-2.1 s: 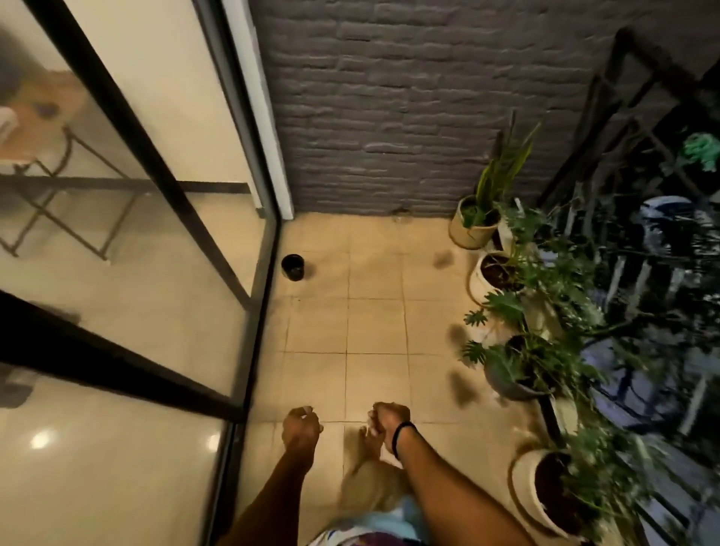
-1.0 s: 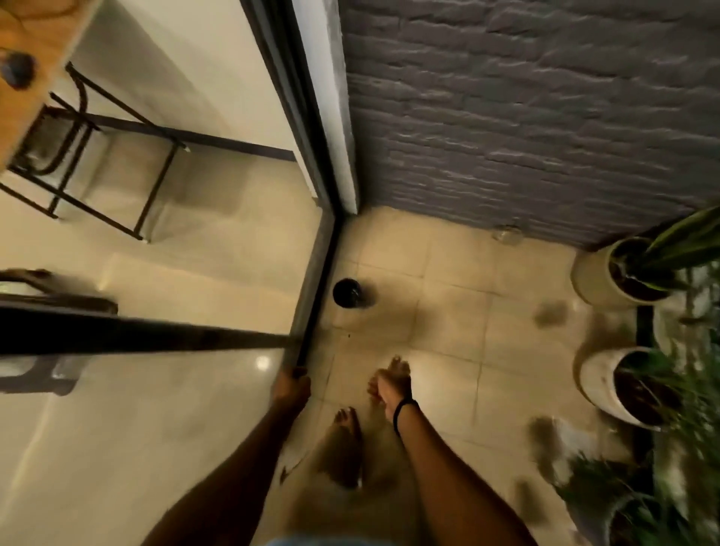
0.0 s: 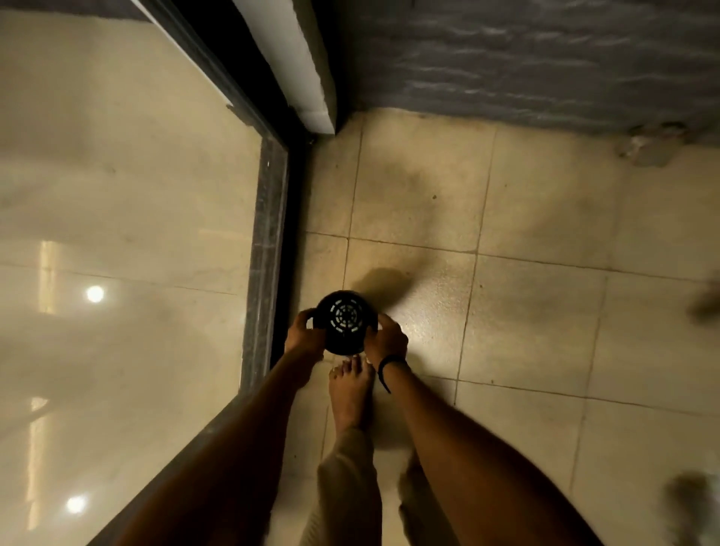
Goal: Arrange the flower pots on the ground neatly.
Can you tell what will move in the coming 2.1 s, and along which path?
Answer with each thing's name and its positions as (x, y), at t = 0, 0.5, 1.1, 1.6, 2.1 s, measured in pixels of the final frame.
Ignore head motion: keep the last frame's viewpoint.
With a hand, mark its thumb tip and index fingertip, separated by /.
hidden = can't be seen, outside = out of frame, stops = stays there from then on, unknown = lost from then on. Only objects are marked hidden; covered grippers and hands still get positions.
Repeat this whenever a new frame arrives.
small black plastic flower pot: (345, 322) (389, 429) hidden hidden hidden
left hand: (323, 338)/(317, 314) (308, 492)/(292, 398) unknown
right hand: (369, 324)/(370, 318) outside/(497, 474) unknown

